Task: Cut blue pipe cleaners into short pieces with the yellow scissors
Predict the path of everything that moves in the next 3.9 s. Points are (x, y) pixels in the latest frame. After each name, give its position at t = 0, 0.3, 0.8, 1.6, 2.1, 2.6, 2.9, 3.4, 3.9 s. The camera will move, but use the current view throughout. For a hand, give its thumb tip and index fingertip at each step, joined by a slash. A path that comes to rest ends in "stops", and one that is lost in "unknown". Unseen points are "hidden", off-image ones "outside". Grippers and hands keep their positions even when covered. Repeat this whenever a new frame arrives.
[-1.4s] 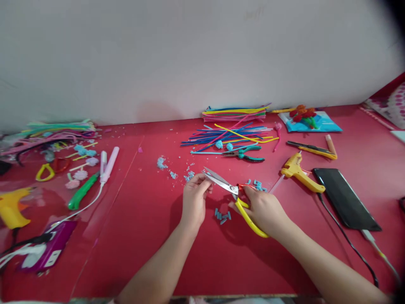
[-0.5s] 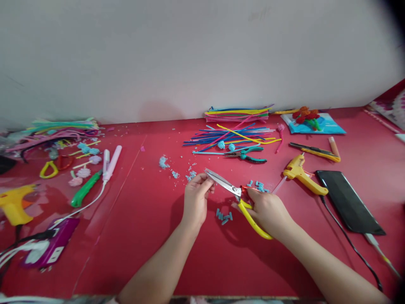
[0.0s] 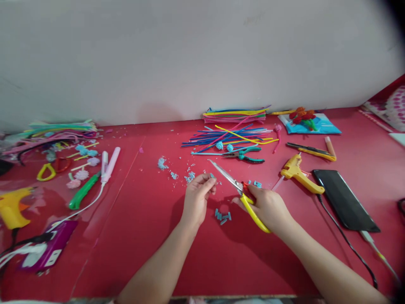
yellow-handled scissors: (242, 194) (251, 186) (253, 188) (239, 198) (238, 198) (238, 198) (240, 197) (254, 187) (255, 186)
short blue pipe cleaner piece: (211, 177) (232, 190) (239, 198) (208, 176) (208, 176) (208, 176) (209, 175) (231, 188) (237, 199)
left hand: (215, 181)/(213, 179) (232, 192)/(234, 193) (241, 202)/(241, 203) (212, 180)/(212, 179) (212, 180)/(212, 178) (212, 180)/(212, 179) (212, 179)/(211, 178) (229, 191)/(231, 191) (235, 193)/(239, 202)
right hand: (240, 198)/(252, 201) (240, 195)/(242, 196) (242, 198)/(246, 201) (236, 203)/(247, 201) (236, 202)/(247, 203) (236, 202)/(249, 204) (239, 201)/(252, 203) (241, 193)/(243, 196) (242, 196)/(242, 199)

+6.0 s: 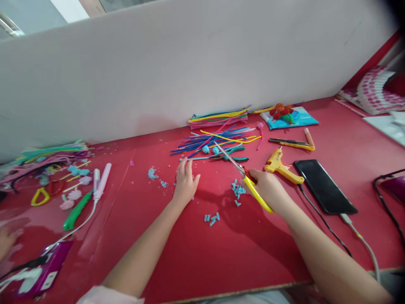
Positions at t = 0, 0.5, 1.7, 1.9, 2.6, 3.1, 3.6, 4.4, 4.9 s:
yellow-handled scissors: (244, 176) (241, 179) (233, 184) (226, 184) (233, 179) (225, 187) (225, 189) (230, 199) (230, 200)
short blue pipe cleaner piece: hidden hidden (205, 196) (215, 197) (213, 196) (217, 198) (217, 198) (196, 183) (197, 183)
left hand: (201, 174)/(194, 160) (192, 197)/(192, 199) (203, 200)/(204, 201) (212, 202)/(214, 202) (211, 200)/(213, 200) (215, 201)/(216, 201) (219, 201)/(220, 202) (201, 186)/(202, 188) (200, 186)/(201, 186)
right hand: (245, 181)/(249, 185) (241, 182)/(246, 186) (229, 192)/(233, 196) (221, 195)/(223, 199) (228, 190)/(226, 192) (224, 196)/(224, 199) (223, 199)/(224, 200) (227, 203)/(236, 199) (228, 204)/(237, 200)

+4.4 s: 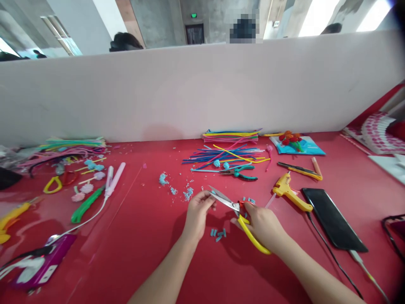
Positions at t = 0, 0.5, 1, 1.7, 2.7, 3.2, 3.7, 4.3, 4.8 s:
yellow-handled scissors: (240, 215) (239, 217) (239, 216) (240, 213) (241, 207) (239, 217) (239, 218) (239, 217) (242, 212)
short blue pipe cleaner piece: (211, 194) (211, 194) (211, 194) (212, 194) (229, 207) (210, 195) (210, 193) (210, 193) (213, 194)
left hand: (215, 197)/(215, 200) (214, 198)/(215, 198) (214, 198)/(215, 198) (215, 198)/(215, 197) (229, 209)/(227, 211) (215, 197)/(215, 198) stops

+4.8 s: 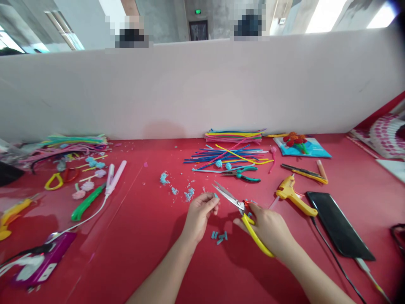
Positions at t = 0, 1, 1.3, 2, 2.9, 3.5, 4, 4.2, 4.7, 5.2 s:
yellow-handled scissors: (244, 215) (246, 209) (243, 211) (240, 220) (239, 220) (242, 216) (255, 205) (253, 206) (243, 215) (240, 219)
short blue pipe cleaner piece: (216, 196) (234, 213) (234, 216) (213, 196) (211, 195) (213, 195) (236, 213) (237, 215) (219, 198) (212, 194)
left hand: (218, 200)/(218, 201) (233, 216)/(234, 213) (235, 219)/(236, 221) (217, 200)/(217, 201) (215, 199)/(215, 201) (214, 198)/(214, 199) (236, 216)/(238, 219) (238, 217)/(239, 221) (221, 203)/(219, 202) (214, 198)/(214, 201)
right hand: (243, 218)/(251, 218) (242, 213)/(245, 216) (240, 215)/(246, 219) (239, 223)/(247, 221) (237, 224)/(247, 223) (241, 219)/(249, 219) (241, 211)/(242, 217) (242, 213)/(243, 218) (241, 221)/(248, 217) (239, 222)/(248, 222)

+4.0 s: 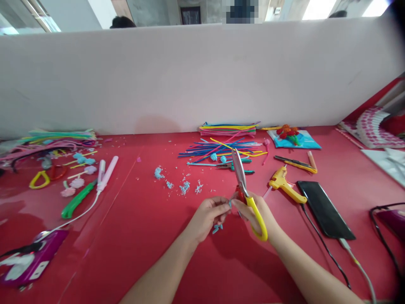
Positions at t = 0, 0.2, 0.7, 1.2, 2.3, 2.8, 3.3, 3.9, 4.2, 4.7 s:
yellow-handled scissors: (248, 195) (246, 196) (237, 205) (233, 209) (234, 209) (238, 202) (235, 209) stops
short blue pipe cleaner piece: (230, 203) (231, 205) (213, 190) (206, 186) (205, 187) (211, 188) (206, 186) stops
left hand: (230, 206)/(231, 209) (231, 207)/(232, 210) (215, 194)/(214, 194) (209, 190)/(208, 192) (208, 190)/(208, 192) (212, 191)/(212, 192) (209, 190)/(209, 190) stops
right hand: (235, 201)/(235, 207) (236, 203)/(237, 208) (235, 211)/(242, 207) (233, 212)/(241, 211) (233, 211)/(244, 213) (234, 204)/(243, 206) (232, 211)/(243, 214) stops

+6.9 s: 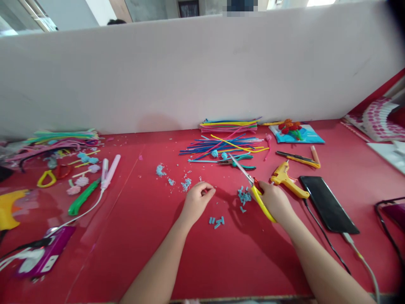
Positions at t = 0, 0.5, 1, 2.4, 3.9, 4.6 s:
yellow-handled scissors: (253, 186) (246, 191) (241, 197) hidden (241, 192) (240, 196)
short blue pipe cleaner piece: hidden (220, 217) (222, 208) (209, 186) (227, 198) (227, 201)
left hand: (215, 191)/(216, 193) (222, 219)/(227, 220) (222, 213)/(225, 213) (211, 186)/(213, 190) (226, 196)/(228, 200) (229, 203)/(229, 203)
right hand: (253, 191)/(256, 194) (247, 195)/(251, 197) (242, 200)/(245, 202) unknown

